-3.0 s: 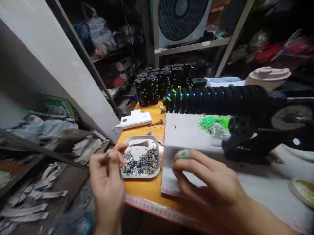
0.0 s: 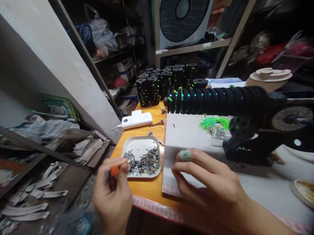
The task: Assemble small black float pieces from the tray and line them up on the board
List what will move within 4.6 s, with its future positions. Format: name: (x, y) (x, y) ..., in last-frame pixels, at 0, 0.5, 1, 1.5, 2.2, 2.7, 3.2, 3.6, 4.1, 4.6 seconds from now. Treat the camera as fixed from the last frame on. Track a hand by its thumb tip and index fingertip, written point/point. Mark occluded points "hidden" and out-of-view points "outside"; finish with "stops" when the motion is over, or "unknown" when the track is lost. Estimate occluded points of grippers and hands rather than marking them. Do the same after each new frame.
wire bunch of orange beads: (115, 171) (147, 141) stops
wire bunch of dark grey beads: (107, 174) (137, 173) (165, 172) (149, 176) (155, 177) (128, 172) (161, 180) (148, 179) (145, 186) (129, 188)
left hand: (123, 161)/(126, 164) (144, 142)/(146, 137) (167, 174)/(166, 185) (155, 179)/(152, 190) (158, 181)/(155, 191) (136, 173)/(136, 183) (169, 184)/(165, 192) (159, 182)/(156, 192) (152, 186)/(152, 197) (142, 185)/(141, 194)
right hand: (180, 170)/(174, 177) (180, 170)/(175, 175) (175, 168)/(168, 174) (174, 175)/(168, 180) (174, 180)/(165, 184) (180, 175)/(175, 184) (173, 176)/(168, 184) (173, 177)/(167, 185) (173, 181)/(165, 186) (170, 186)/(168, 194)

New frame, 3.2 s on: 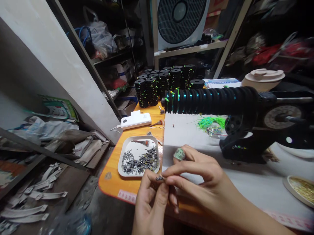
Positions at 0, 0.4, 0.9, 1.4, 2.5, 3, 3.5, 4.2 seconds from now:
wire bunch of dark grey beads: (159, 178) (147, 177) (144, 183) (128, 186) hidden hidden hidden hidden
left hand: (166, 181)/(163, 190) (157, 180)/(154, 190) (150, 183)/(150, 194) (141, 182)/(140, 192) unknown
right hand: (170, 174)/(165, 181) (171, 175)/(165, 182) (170, 178)/(163, 183) (168, 183)/(165, 191) (164, 201)/(156, 205) (163, 215)/(152, 217) (180, 175)/(168, 171) (174, 174)/(166, 180)

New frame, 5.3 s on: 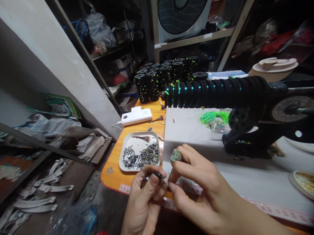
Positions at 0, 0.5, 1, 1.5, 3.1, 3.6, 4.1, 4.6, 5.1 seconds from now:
wire bunch of dark grey beads: (146, 179) (145, 179) (132, 175) (119, 177) (129, 167) hidden hidden hidden (160, 169)
small black float piece: (158, 174) (158, 174) (161, 174) (163, 172) (162, 154) (166, 143) (170, 134) (173, 125) (173, 125)
left hand: (159, 172)/(156, 170) (160, 173)/(157, 171) (160, 176)/(156, 175) (145, 175)/(144, 170) (154, 165)/(152, 151) (137, 176)/(145, 182) (143, 194)/(151, 193) (146, 169)/(153, 170) (164, 170)/(166, 178)
right hand: (175, 178)/(179, 195) (174, 178)/(179, 194) (171, 171)/(160, 173) (171, 168)/(164, 174) (171, 151)/(163, 154) (170, 152)/(158, 157) (166, 173)/(146, 155) (164, 175)/(162, 180) (169, 165)/(161, 171)

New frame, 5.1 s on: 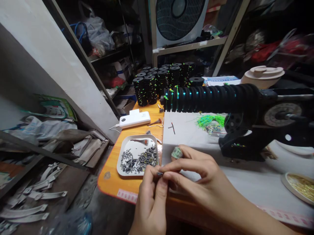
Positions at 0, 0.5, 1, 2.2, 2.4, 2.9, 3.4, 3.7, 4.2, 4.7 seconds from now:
wire bunch of dark grey beads: (159, 174) (141, 181) (145, 191) hidden hidden (107, 187) (123, 185) (130, 184) (140, 182) (144, 179)
left hand: (163, 175)/(165, 182) (149, 178)/(154, 190) (151, 185)/(158, 190) (140, 178)/(143, 184) (159, 178)/(157, 181) (129, 195)/(129, 198) (145, 163)/(148, 155) (173, 153)/(175, 148) (153, 190)/(156, 194) (142, 141)/(145, 142)
right hand: (168, 170)/(161, 176) (169, 174)/(164, 181) (168, 178)/(164, 188) (173, 167)/(171, 173) (168, 176)/(164, 184) (169, 137)/(162, 131) (172, 131)/(170, 139) (182, 201)/(182, 216) (165, 187)/(160, 182) (173, 176)/(170, 179)

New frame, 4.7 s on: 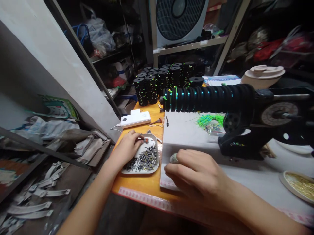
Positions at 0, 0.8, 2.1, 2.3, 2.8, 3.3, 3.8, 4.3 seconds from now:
wire bunch of orange beads: (145, 140) (161, 168) (140, 173) (143, 174) (144, 178) (148, 177) (149, 178) (150, 180)
wire bunch of dark grey beads: (144, 176) (150, 171) hidden hidden (139, 178) (142, 176) (143, 177) (143, 180)
left hand: (142, 140)/(145, 141) (164, 167)/(161, 171) (151, 174)/(154, 182) (152, 175)/(151, 177) (151, 177)/(152, 181) (153, 174)/(154, 179) (153, 176)/(155, 179) (148, 177)/(153, 180)
right hand: (172, 173)/(169, 176) (170, 168)/(166, 172) (169, 176)/(165, 183) (170, 178)/(165, 182) (171, 178)/(165, 180) (171, 176)/(164, 176) (171, 181)/(162, 180) (174, 175)/(170, 184)

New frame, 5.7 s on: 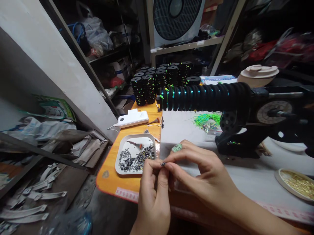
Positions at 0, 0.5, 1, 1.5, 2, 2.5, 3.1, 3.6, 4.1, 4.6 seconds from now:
wire bunch of dark grey beads: (163, 164) (140, 183) (146, 183) (120, 180) hidden hidden (146, 164) (146, 167) (144, 169) (133, 179)
tiny metal float fitting: hidden hidden hidden hidden hidden hidden (162, 169) (162, 171) (163, 173) (160, 177)
left hand: (164, 166)/(164, 175) (142, 178)/(147, 181) (148, 179)/(153, 183) (125, 174)/(128, 183) (124, 150)/(132, 150) (138, 154)/(142, 156) (161, 167)/(161, 168) (163, 173)/(159, 174) (163, 174)/(159, 176) (152, 179)/(153, 185)
right hand: (170, 162)/(166, 166) (169, 170)/(164, 175) (168, 170)/(162, 176) (170, 174)/(166, 181) (172, 171)/(170, 179) (171, 169)/(167, 176) (173, 177)/(178, 185) (175, 177)/(182, 187) (172, 176)/(169, 180) (168, 174)/(164, 180)

